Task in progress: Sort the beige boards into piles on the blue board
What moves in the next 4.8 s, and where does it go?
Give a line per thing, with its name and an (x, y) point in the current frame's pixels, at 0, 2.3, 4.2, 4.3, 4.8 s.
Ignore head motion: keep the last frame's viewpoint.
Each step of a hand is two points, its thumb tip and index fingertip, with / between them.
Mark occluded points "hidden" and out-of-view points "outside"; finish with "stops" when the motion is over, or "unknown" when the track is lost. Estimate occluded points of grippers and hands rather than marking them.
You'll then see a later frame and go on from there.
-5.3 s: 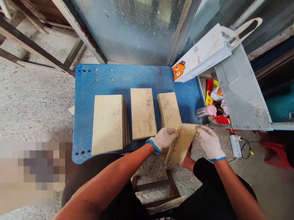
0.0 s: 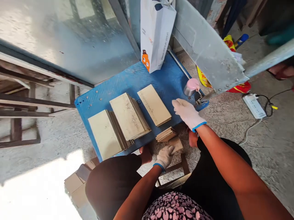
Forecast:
beige board: (174, 145) (156, 105) (155, 102) stops
left hand: (171, 154)/(174, 148) (151, 109)/(145, 107) (155, 125)/(157, 123) (158, 131)/(160, 129) (157, 142)/(160, 142)

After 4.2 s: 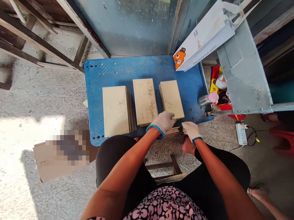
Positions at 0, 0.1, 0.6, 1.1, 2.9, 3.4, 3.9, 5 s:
beige board: hidden hidden (170, 135) (171, 135) (207, 146) (186, 109) (172, 100) (170, 99)
left hand: (173, 120)/(173, 119) (173, 126)/(173, 125) (162, 137)/(163, 137) (164, 139)/(164, 138) (191, 147)/(195, 142) (179, 104)/(180, 109) (173, 101)/(168, 97) (172, 106)/(165, 97)
right hand: (183, 123)/(182, 127) (180, 129)/(181, 133) (176, 132)/(177, 136) (177, 133)/(178, 135) (222, 142)/(216, 145) unknown

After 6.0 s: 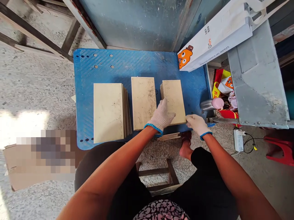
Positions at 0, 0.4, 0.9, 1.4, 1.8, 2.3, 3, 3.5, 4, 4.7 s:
plain beige board: hidden hidden (170, 142) (183, 140) (188, 114) (178, 104) (174, 102) stops
left hand: (174, 114)/(168, 101) (174, 119)/(169, 105) (173, 121)/(171, 108) (180, 141)/(181, 131) (184, 116)/(182, 118) (176, 106)/(173, 105) (173, 107)/(164, 102) (169, 108)/(169, 99) (171, 118)/(171, 117) (173, 121)/(173, 120)

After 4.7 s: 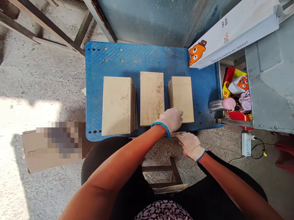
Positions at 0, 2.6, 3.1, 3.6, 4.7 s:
beige board with heavy dark stains: (177, 134) (190, 116) (186, 102) (183, 99) (183, 99)
left hand: (180, 119)/(180, 118) (192, 103)/(185, 110) (187, 98)/(182, 90) (184, 99)/(177, 90) (181, 100)/(179, 94)
right hand: (181, 141)/(179, 141) (201, 106)/(198, 108) (194, 93)/(190, 96) (190, 91)/(187, 96) (186, 115)/(190, 120)

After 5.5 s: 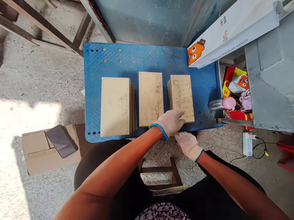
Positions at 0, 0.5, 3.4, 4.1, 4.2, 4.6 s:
beige board: hidden (171, 143) (183, 98) stops
beige board: hidden hidden hidden (178, 133) (177, 133) (190, 144)
left hand: (183, 121)/(183, 114) (184, 122)/(184, 117) (185, 104)/(175, 91) (185, 113)/(180, 99) (184, 114)/(180, 101) (175, 148)/(180, 142)
right hand: (180, 140)/(178, 139) (178, 149)/(177, 146) (198, 92)/(198, 88) (182, 135)/(179, 130) (182, 135)/(178, 133) (201, 138)/(197, 137)

